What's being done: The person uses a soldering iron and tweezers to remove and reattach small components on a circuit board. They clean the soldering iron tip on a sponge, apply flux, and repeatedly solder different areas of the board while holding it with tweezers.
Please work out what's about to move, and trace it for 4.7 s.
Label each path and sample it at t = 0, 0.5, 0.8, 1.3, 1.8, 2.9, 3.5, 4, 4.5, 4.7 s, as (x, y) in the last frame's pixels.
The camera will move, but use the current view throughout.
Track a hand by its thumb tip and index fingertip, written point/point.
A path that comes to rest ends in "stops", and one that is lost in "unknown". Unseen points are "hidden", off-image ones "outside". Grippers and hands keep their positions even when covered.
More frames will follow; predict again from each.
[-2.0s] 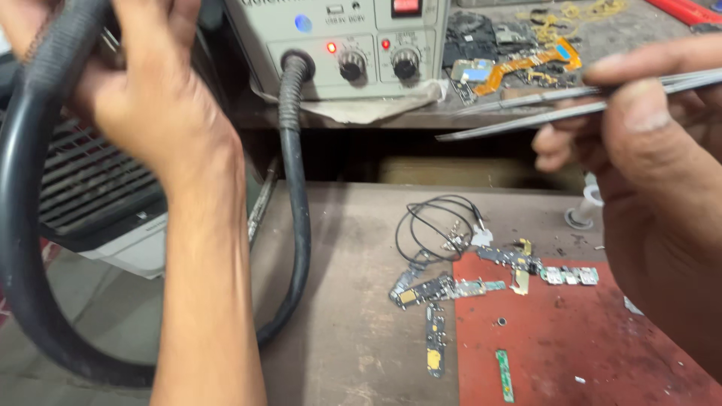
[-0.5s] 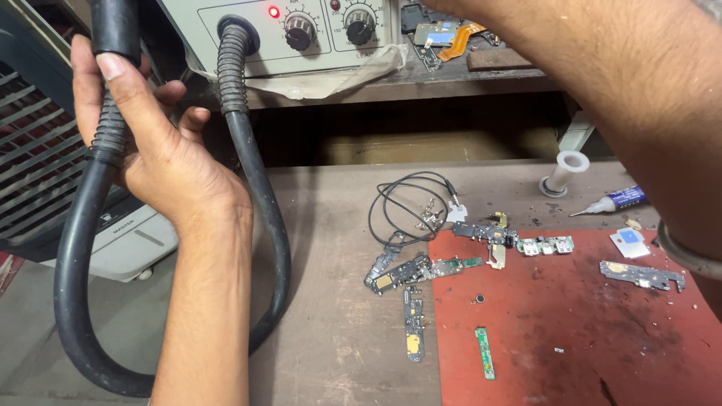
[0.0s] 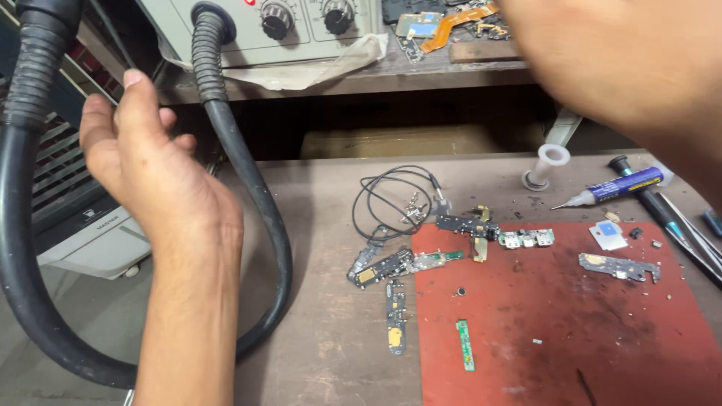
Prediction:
black tweezers: hidden (506, 83) (620, 74) outside outside outside outside outside outside outside
left hand: (133, 84)/(102, 87) (420, 99)/(396, 35) (609, 59)/(605, 35) outside outside outside outside outside outside outside
right hand: outside/(517, 27) (540, 0)/(500, 37) outside/(597, 9) outside outside outside outside outside outside outside

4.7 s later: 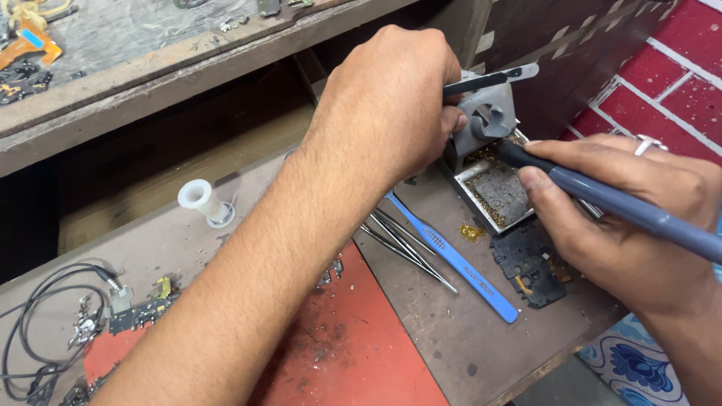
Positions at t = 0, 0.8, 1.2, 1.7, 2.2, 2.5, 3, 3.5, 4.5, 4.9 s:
black tweezers: (467, 86) (468, 83) (467, 84) (408, 106) (186, 164) (204, 234) (233, 271) (221, 267) (303, 290) (223, 274)
blue and black soldering iron: (604, 197) (592, 185) (598, 190) (646, 217) (520, 229) (485, 245) (485, 262) (483, 269) (485, 268) (506, 283)
left hand: (455, 121)/(448, 86) (454, 117)/(442, 88) (458, 116)/(447, 76) (427, 113)/(419, 80) (219, 208)/(220, 187) (209, 262)/(210, 248) (243, 284)/(243, 264) (243, 276)/(238, 259) (316, 301)/(308, 282) (249, 288)/(237, 267)
right hand: (526, 171)/(530, 142) (522, 168)/(522, 144) (539, 166)/(538, 148) (675, 204)/(616, 202) (550, 229)/(507, 207) (504, 244)/(465, 216) (502, 260)/(464, 232) (504, 265)/(465, 235) (505, 263)/(463, 237) (473, 286)/(476, 262)

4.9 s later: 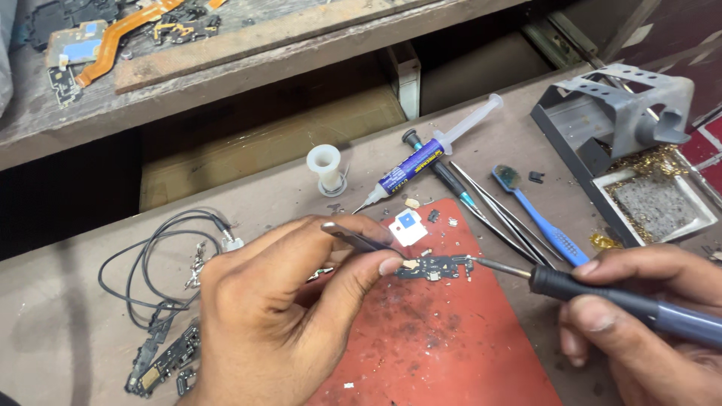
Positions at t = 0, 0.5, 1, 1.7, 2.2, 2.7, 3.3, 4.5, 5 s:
black tweezers: (364, 241) (373, 254) (379, 264) (362, 253) (358, 251) stops
blue and black soldering iron: (632, 306) (597, 292) (575, 331) (584, 307) (579, 309) (577, 299) stops
left hand: (388, 259)/(380, 237) (393, 269)/(382, 247) (394, 276)/(387, 258) (384, 266)/(378, 243) (381, 264)/(375, 248) (382, 263)/(370, 255) (381, 264)/(361, 269) stops
right hand: (586, 302)/(589, 277) (534, 294)/(527, 263) (508, 317)/(512, 279) (509, 292)/(520, 273) (502, 287)/(512, 269) (504, 283)/(512, 271) (503, 278)/(507, 265) (504, 284)/(508, 267) (506, 283)/(510, 268)

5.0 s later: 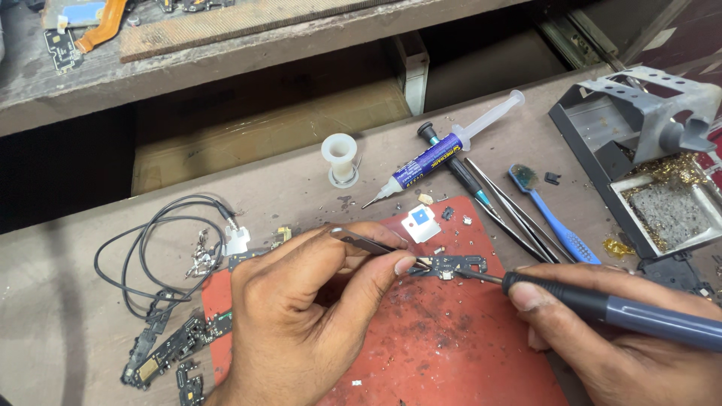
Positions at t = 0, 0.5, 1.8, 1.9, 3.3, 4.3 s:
black tweezers: (376, 247) (378, 250) (381, 254) (383, 253) (384, 255) (386, 264)
small dark circuit board with notched end: (448, 266) (445, 270) (443, 280) stops
left hand: (399, 261)/(380, 266) (397, 260)/(382, 255) (394, 260)/(384, 249) (403, 261)/(391, 246) (399, 262)/(387, 262) (409, 275)/(401, 251)
right hand: (523, 285)/(526, 270) (536, 292)/(533, 265) (529, 296)/(526, 269) (535, 303)/(529, 270) (526, 302)/(521, 272) (525, 304)/(520, 273)

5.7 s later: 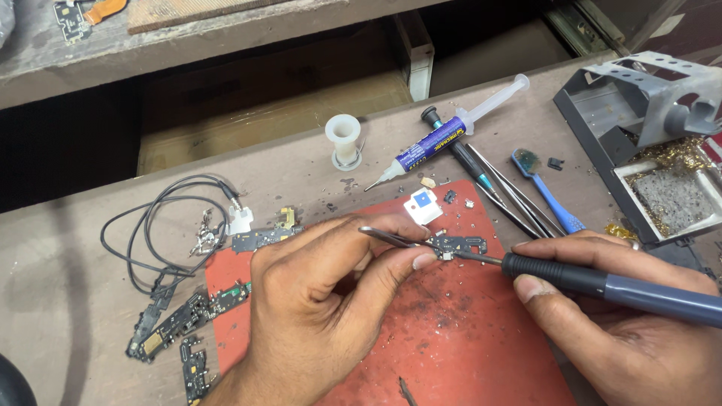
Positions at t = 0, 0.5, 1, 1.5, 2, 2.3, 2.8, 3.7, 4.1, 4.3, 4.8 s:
left hand: (420, 255)/(393, 268) (419, 253)/(416, 239) (420, 254)/(418, 235) (420, 254)/(416, 241) (419, 253)/(415, 239) (422, 256)/(416, 238) (423, 255)/(414, 237) stops

